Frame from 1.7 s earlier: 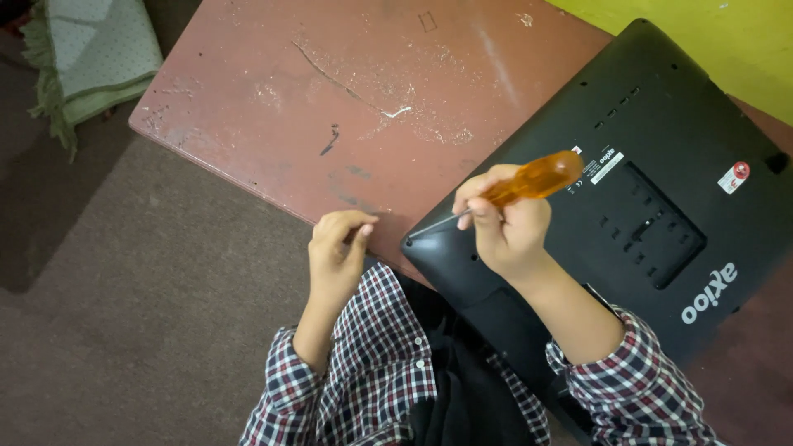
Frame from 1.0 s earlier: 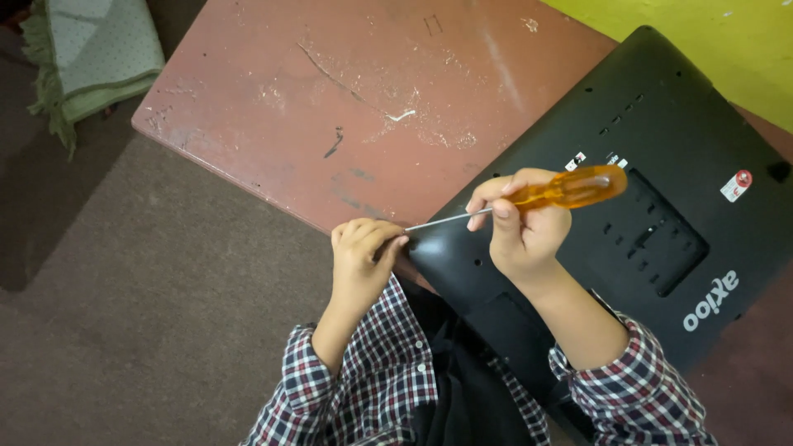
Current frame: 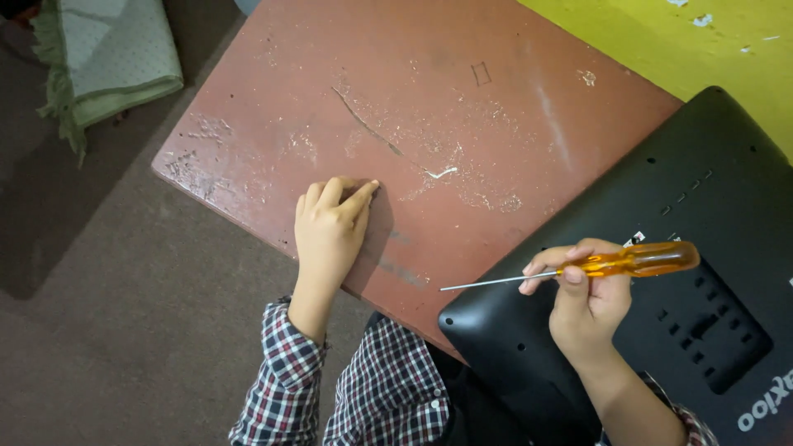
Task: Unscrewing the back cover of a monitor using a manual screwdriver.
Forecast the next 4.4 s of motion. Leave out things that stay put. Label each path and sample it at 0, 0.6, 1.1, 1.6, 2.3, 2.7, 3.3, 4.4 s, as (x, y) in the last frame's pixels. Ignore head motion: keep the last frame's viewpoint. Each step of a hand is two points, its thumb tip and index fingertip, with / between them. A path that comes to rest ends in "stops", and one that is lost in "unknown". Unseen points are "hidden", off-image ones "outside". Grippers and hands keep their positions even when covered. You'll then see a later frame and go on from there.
orange-handled screwdriver: (587, 266) (617, 254) outside outside outside outside outside outside
black Axioo monitor: (682, 310) (682, 310) (682, 310) (678, 323) (637, 304) (629, 296) (630, 307) (637, 329)
left hand: (365, 200)/(373, 190) (353, 200)/(366, 176) (435, 273)/(447, 253) (574, 283)/(599, 236) (535, 363)/(523, 310) outside/(560, 438) (509, 428)/(542, 329) (542, 442)/(558, 424)
right hand: (576, 266)/(570, 255) (616, 254)/(602, 238) outside outside outside/(771, 413) outside outside outside

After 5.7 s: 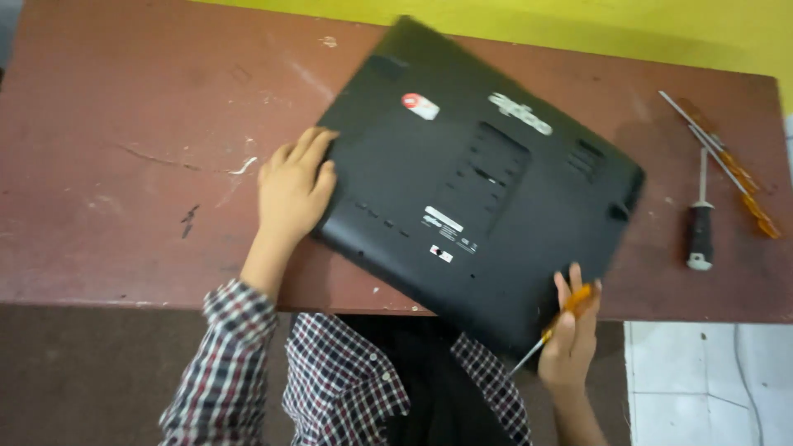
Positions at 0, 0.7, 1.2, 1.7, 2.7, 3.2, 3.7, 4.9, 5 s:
orange-handled screwdriver: (554, 327) (615, 197) (538, 301) (476, 362) (389, 351) (434, 356) (417, 375) (419, 362) (396, 353)
black Axioo monitor: (477, 192) (468, 177) (472, 164) stops
left hand: (328, 166)/(333, 137) (419, 338)/(367, 256) (390, 332)/(359, 301) (385, 334)/(358, 306) (387, 329)/(375, 338) (388, 335)/(408, 332) (397, 345)/(394, 331) (393, 333)/(384, 337) (391, 336)/(379, 334)
right hand: (571, 316)/(595, 281) (630, 170)/(609, 155) (553, 294)/(566, 262) (479, 358)/(469, 335) (416, 419)/(382, 348) (428, 383)/(401, 332) (412, 378)/(396, 359) (380, 387)/(375, 334) (373, 370)/(375, 349)

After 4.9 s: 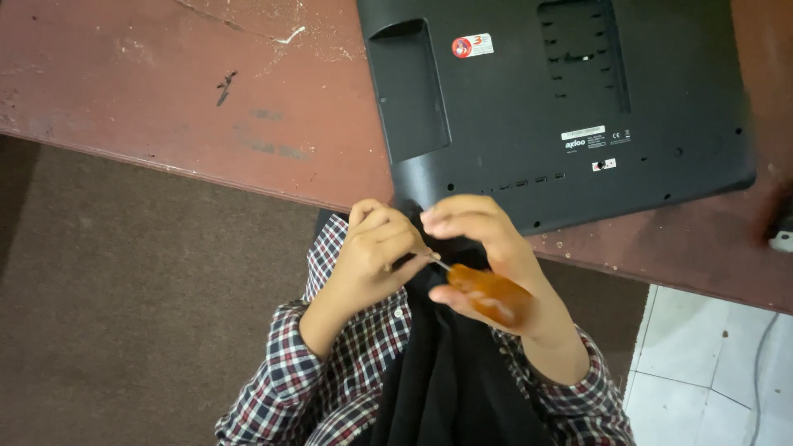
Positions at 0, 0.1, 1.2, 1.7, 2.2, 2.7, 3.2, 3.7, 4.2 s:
orange-handled screwdriver: (468, 281) (440, 271) (503, 258) (575, 216) (573, 208) (578, 188) (558, 175) (524, 45) (487, 19)
small black screw: hidden hidden hidden (419, 253) (412, 248) (222, 101) (219, 95) (214, 93) hidden
left hand: (436, 252)/(427, 254) (431, 256)/(420, 250) (429, 255)/(424, 240) (407, 255)/(404, 243) (412, 247)/(410, 243) (229, 113)/(211, 116) (221, 103)/(214, 113) (211, 99)/(205, 107) (194, 90)/(185, 97)
right hand: (430, 293)/(433, 235) (418, 278)/(423, 257) (435, 253)/(439, 247) (481, 232)/(476, 232) (485, 226)/(477, 223) (481, 196)/(479, 195) (478, 190)/(484, 188) (439, 57)/(433, 78) (416, 41)/(414, 62)

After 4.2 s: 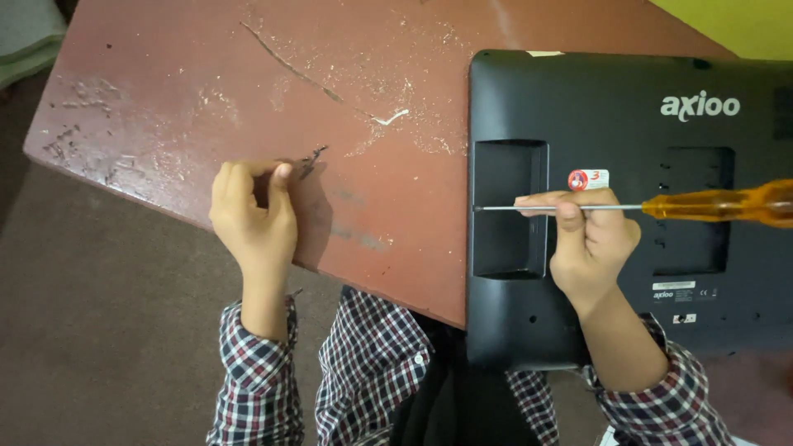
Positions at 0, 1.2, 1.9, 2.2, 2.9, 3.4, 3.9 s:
orange-handled screwdriver: (659, 207) (643, 227) (641, 206) (609, 235) (579, 212) (533, 173) (573, 188)
left hand: (285, 164)/(277, 175) (287, 162)/(284, 174) (284, 162)/(285, 173) (297, 189)/(295, 198) (502, 212)/(503, 222) (468, 212)/(484, 219) (504, 217)/(494, 220)
right hand: (565, 198)/(546, 203) (541, 210)/(529, 218) (535, 204)/(533, 215) (529, 216)/(517, 234) (591, 258)/(624, 195) (548, 231)/(696, 159) (634, 204)/(700, 94)

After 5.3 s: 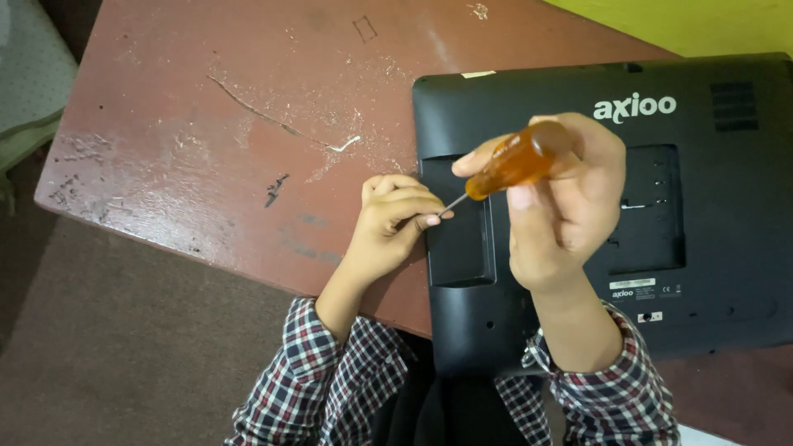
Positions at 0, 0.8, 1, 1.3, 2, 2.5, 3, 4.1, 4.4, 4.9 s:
orange-handled screwdriver: (492, 180) (510, 206) (521, 181) (527, 157) (519, 171) (536, 168) (537, 148) (548, 113) stops
left hand: (441, 213)/(449, 218) (453, 225)/(445, 222) (391, 211)/(387, 181) (419, 312)/(428, 295) (431, 325)/(447, 301) (431, 320)/(447, 302) (429, 323)/(448, 303) (416, 229)/(419, 221) stops
right hand: (517, 179)/(532, 129) (516, 218)/(587, 159) (542, 189)/(572, 128) (583, 166)/(594, 105) (559, 168)/(620, 100) (573, 158)/(663, 88) (592, 135)/(663, 57) (578, 72)/(641, 26) (575, 72)/(639, 25) (579, 66)/(640, 24)

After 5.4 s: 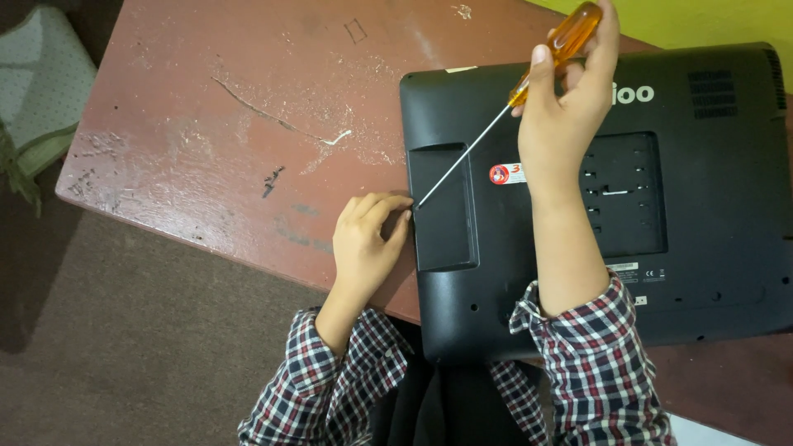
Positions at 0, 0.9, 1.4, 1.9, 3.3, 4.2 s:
orange-handled screwdriver: (520, 92) (524, 93) (539, 90) (516, 98) (532, 101) (498, 123)
small black screw: (416, 208) (416, 208) (419, 211) (415, 208) (274, 191) hidden
left hand: (405, 211)/(409, 204) (409, 212)/(410, 209) (414, 214)/(413, 212) (409, 210)/(410, 208) (270, 198)/(266, 202) (440, 342)/(441, 271)
right hand: (543, 50)/(599, 4) (550, 50)/(596, 7) (569, 48)/(609, 12) (545, 58)/(602, 9) (560, 59)/(607, 13) (508, 69)/(488, 66)

